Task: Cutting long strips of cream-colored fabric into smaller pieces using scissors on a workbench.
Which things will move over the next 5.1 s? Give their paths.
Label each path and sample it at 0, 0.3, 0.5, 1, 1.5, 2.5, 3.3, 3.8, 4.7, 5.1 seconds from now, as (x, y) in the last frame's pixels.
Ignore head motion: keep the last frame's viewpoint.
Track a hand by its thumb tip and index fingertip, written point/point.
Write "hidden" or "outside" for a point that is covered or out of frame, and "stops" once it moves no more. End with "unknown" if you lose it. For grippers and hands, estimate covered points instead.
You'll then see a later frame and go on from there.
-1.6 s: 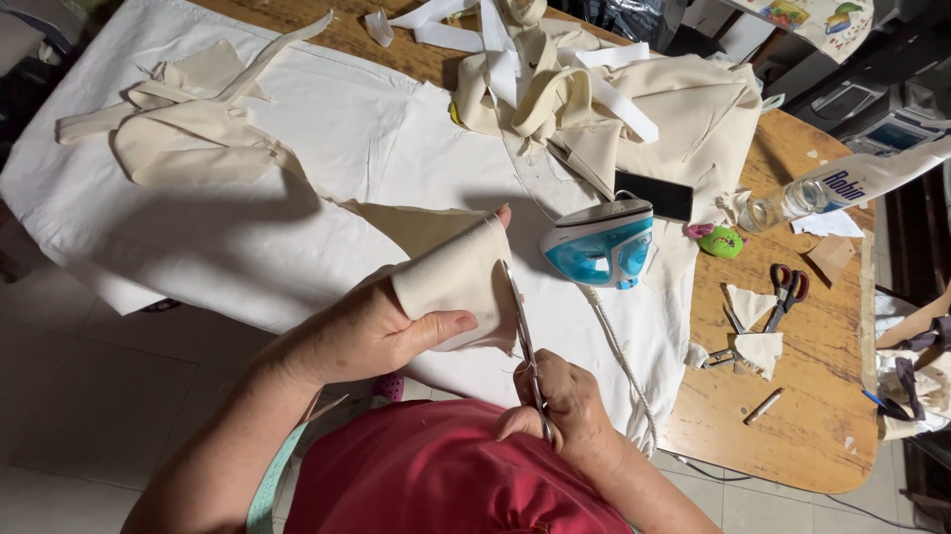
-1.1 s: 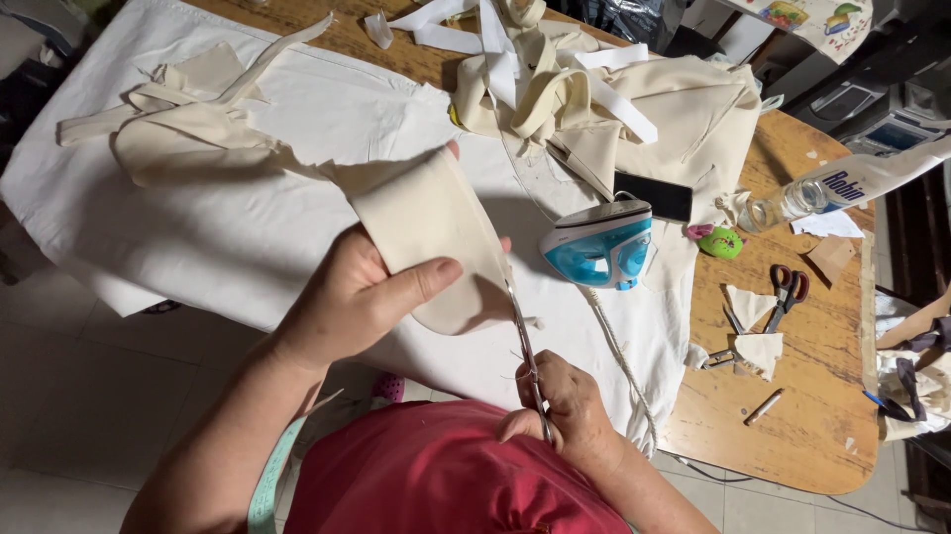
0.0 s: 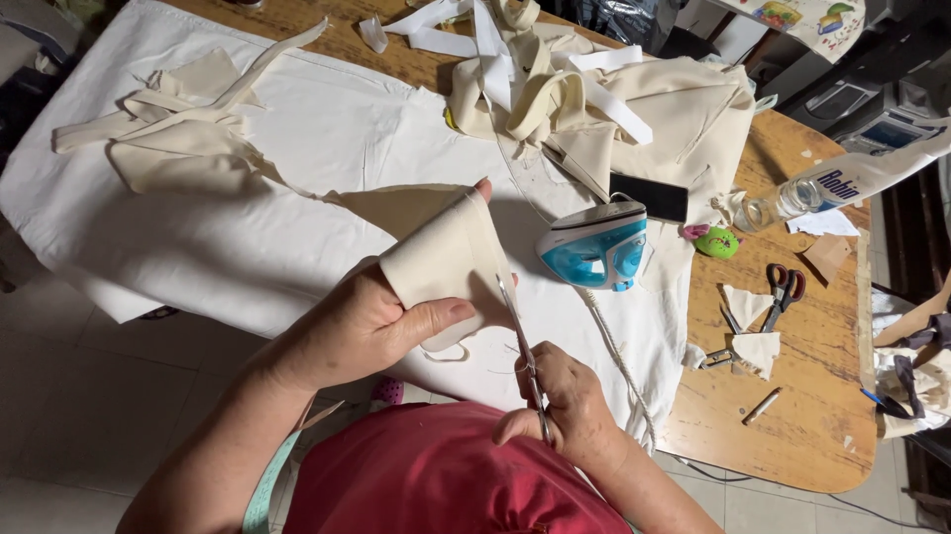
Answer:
long cream fabric strip: (443, 255) (446, 258) (459, 270) (463, 272) (469, 277) (433, 236) (443, 245) (435, 247) (456, 265) (463, 275)
left hand: (467, 312)/(478, 261) (468, 313)/(481, 241) (474, 325)/(486, 296) (479, 329)/(482, 306) (487, 348)/(503, 315) (477, 286)/(451, 158) (486, 289)/(454, 157) (487, 298)/(455, 159) (484, 328)/(470, 291) (486, 337)/(494, 255)
right hand: (500, 438)/(533, 392) (502, 428)/(546, 397) (504, 439)/(529, 394) (507, 433)/(530, 396) (501, 428)/(535, 398) (501, 469)/(516, 383) (484, 421)/(535, 358) (491, 412)/(544, 401) (503, 436)/(540, 399) (499, 445)/(533, 394)

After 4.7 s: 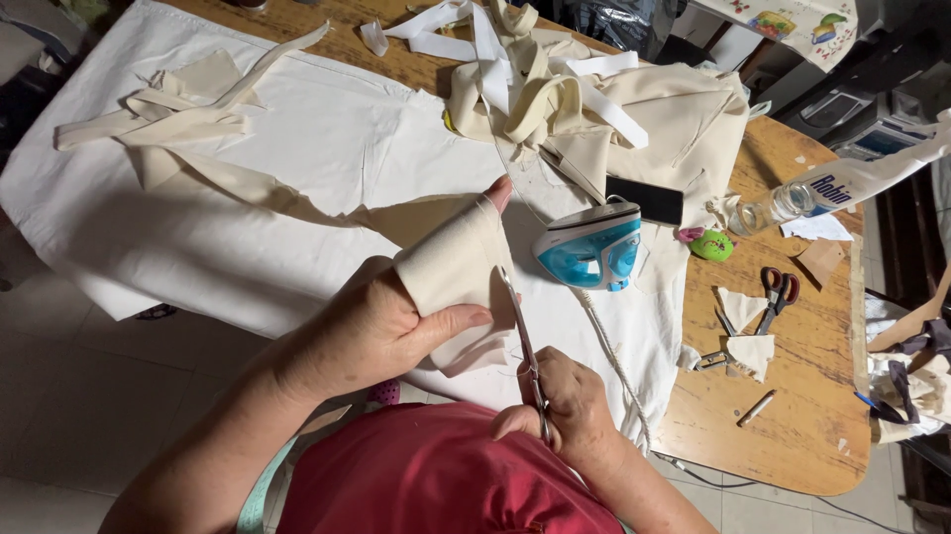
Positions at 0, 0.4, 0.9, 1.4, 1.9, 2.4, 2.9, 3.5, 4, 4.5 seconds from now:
large silver scissors: (529, 359) (527, 361) (505, 355) (494, 353) (496, 358) (507, 371) (507, 365) (513, 366) (517, 367) (518, 360)
long cream fabric strip: (452, 258) (458, 267) (439, 269) (422, 272) (408, 208) (437, 243) (430, 235) (460, 259) (471, 269) (473, 265)
left hand: (478, 320)/(465, 283) (481, 329)/(489, 248) (459, 328)/(475, 218) (444, 333)/(465, 217) (427, 261)/(441, 199) (454, 310)/(437, 292) (448, 297)/(454, 224) (468, 318)/(429, 309) (476, 329)/(453, 311) (478, 326)/(447, 309)
right hand: (497, 430)/(534, 394) (493, 438)/(527, 388) (465, 430)/(498, 384) (449, 421)/(488, 393) (451, 427)/(506, 399) (458, 449)/(501, 394) (461, 432)/(506, 408) (465, 442)/(503, 396) (468, 448)/(496, 382) (468, 430)/(499, 390)

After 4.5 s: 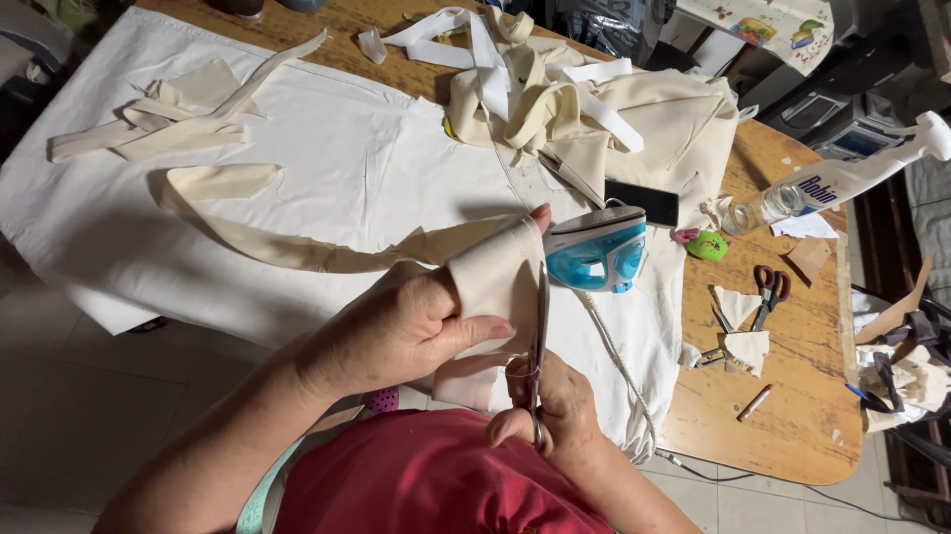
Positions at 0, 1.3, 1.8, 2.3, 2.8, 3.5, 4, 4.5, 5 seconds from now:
long cream fabric strip: (496, 271) (491, 242) (487, 246) (507, 263) (511, 272) (494, 244) (510, 259) (509, 266) (498, 259)
left hand: (503, 332)/(471, 315) (511, 300)/(520, 175) (510, 306)/(531, 193) (521, 323)/(552, 210) (528, 333)/(558, 219) (515, 318)/(526, 187) (533, 309)/(551, 204) (537, 331)/(553, 212) (518, 316)/(525, 195)
right hand: (491, 434)/(518, 393) (496, 447)/(523, 389) (497, 443)/(534, 405) (503, 443)/(527, 388) (505, 451)/(520, 381) (493, 435)/(537, 404) (494, 444)/(536, 399) (481, 410)/(547, 386) (490, 408)/(549, 365)

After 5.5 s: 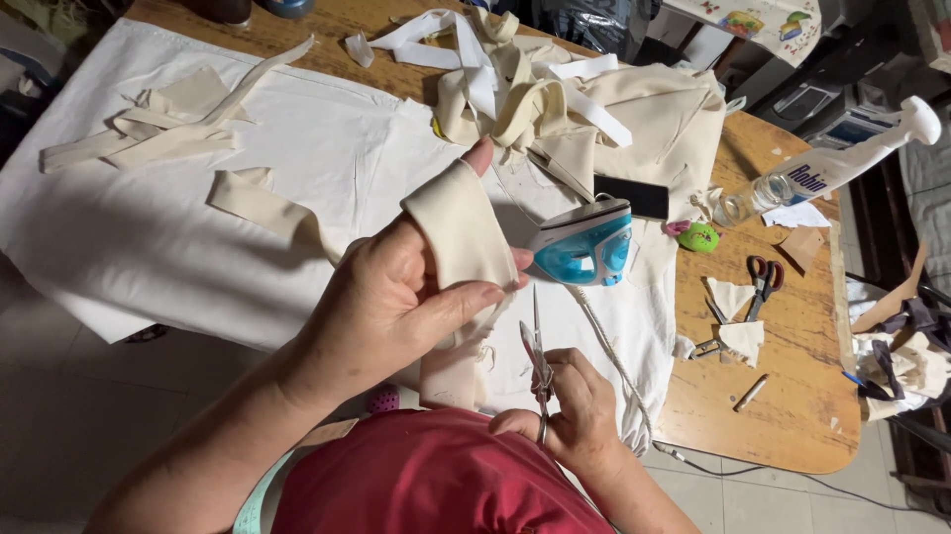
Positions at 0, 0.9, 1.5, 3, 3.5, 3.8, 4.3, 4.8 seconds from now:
large silver scissors: (541, 366) (540, 366) (525, 355) (535, 355) (545, 353) (547, 348) (544, 343) (549, 338)
long cream fabric strip: (464, 230) (460, 214) (461, 217) (475, 221) (493, 238) (497, 234) (503, 241) (507, 248)
left hand: (505, 291)/(483, 152) (505, 290)/(480, 120) (509, 291)/(474, 129) (516, 298)/(491, 128) (538, 316)/(516, 148) (545, 313)/(515, 143) (544, 318)/(531, 151) (548, 324)/(538, 166)
right hand: (493, 430)/(545, 389) (510, 454)/(537, 376) (492, 436)/(520, 364) (498, 423)/(544, 388) (503, 434)/(547, 381) (504, 416)/(544, 375) (500, 410)/(542, 375) (501, 403)/(546, 372)

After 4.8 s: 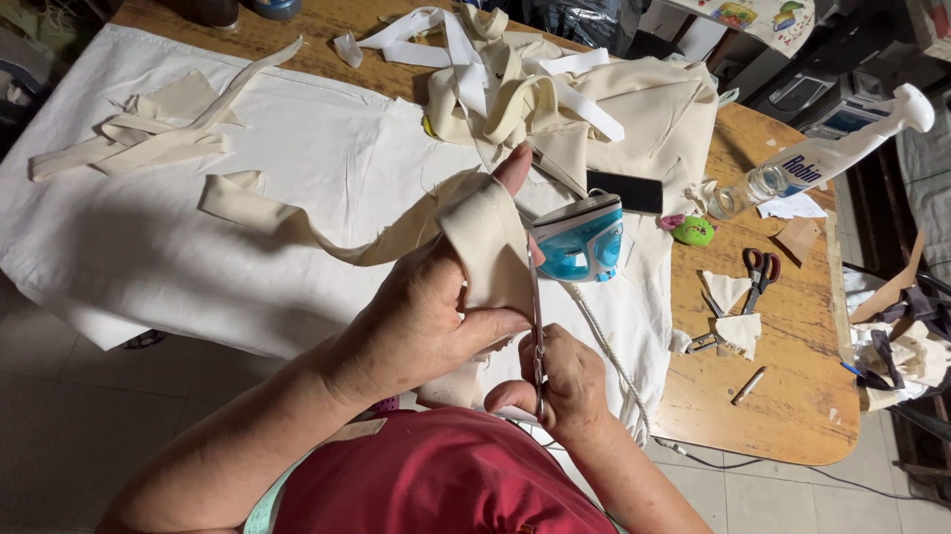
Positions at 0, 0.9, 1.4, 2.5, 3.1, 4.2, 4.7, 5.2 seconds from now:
large silver scissors: (538, 334) (591, 348) (565, 369) (539, 347) (536, 337) (613, 313) (608, 334) (562, 354)
long cream fabric strip: (487, 243) (488, 246) (454, 251) (462, 205) (465, 206) (505, 252) (477, 221) (460, 241)
left hand: (532, 320)/(515, 159) (507, 286)/(531, 245) (447, 210)/(454, 105) (520, 289)/(468, 92) (511, 285)/(476, 109) (538, 325)/(533, 173) (496, 262)/(472, 105) (495, 294)/(499, 129)
right hand: (491, 401)/(536, 368) (513, 377)/(545, 381) (512, 392)/(540, 399) (503, 426)/(532, 344) (499, 415)/(538, 364) (521, 359)/(560, 363) (525, 376)/(562, 380) (521, 403)/(554, 374)

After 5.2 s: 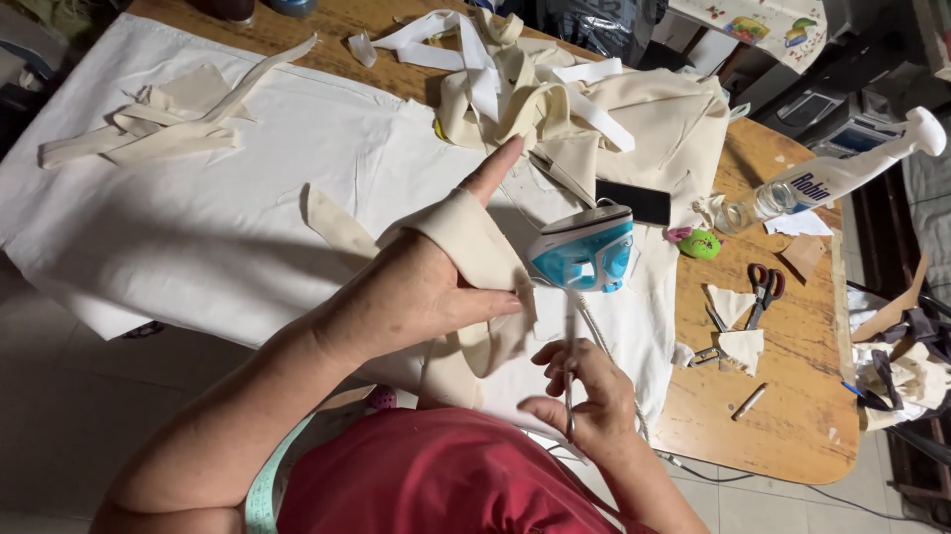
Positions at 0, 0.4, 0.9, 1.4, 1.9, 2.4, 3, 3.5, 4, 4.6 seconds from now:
large silver scissors: (569, 363) (568, 345) (565, 334) (568, 326) (568, 319) (566, 317) (564, 316) (625, 303) (601, 339) (567, 354)
long cream fabric strip: (475, 248) (484, 243) (480, 239) (481, 236) (481, 234) (481, 234) (487, 237) (505, 267) (495, 263) (498, 262)
left hand: (508, 302)/(520, 137) (533, 297)/(527, 149) (540, 304)/(533, 141) (533, 296)/(534, 138) (531, 292)/(532, 134) (534, 288)/(533, 128) (537, 295)/(532, 130) (547, 321)/(556, 175) (490, 225)/(499, 128) (504, 240)/(495, 114)
right hand: (526, 411)/(559, 382) (530, 404)/(576, 354) (525, 385)/(578, 350) (526, 373)/(584, 346) (527, 369)/(583, 344) (520, 370)/(583, 345) (526, 365)/(588, 364) (535, 359)/(574, 357) (538, 380)/(569, 383) (524, 387)/(552, 377)

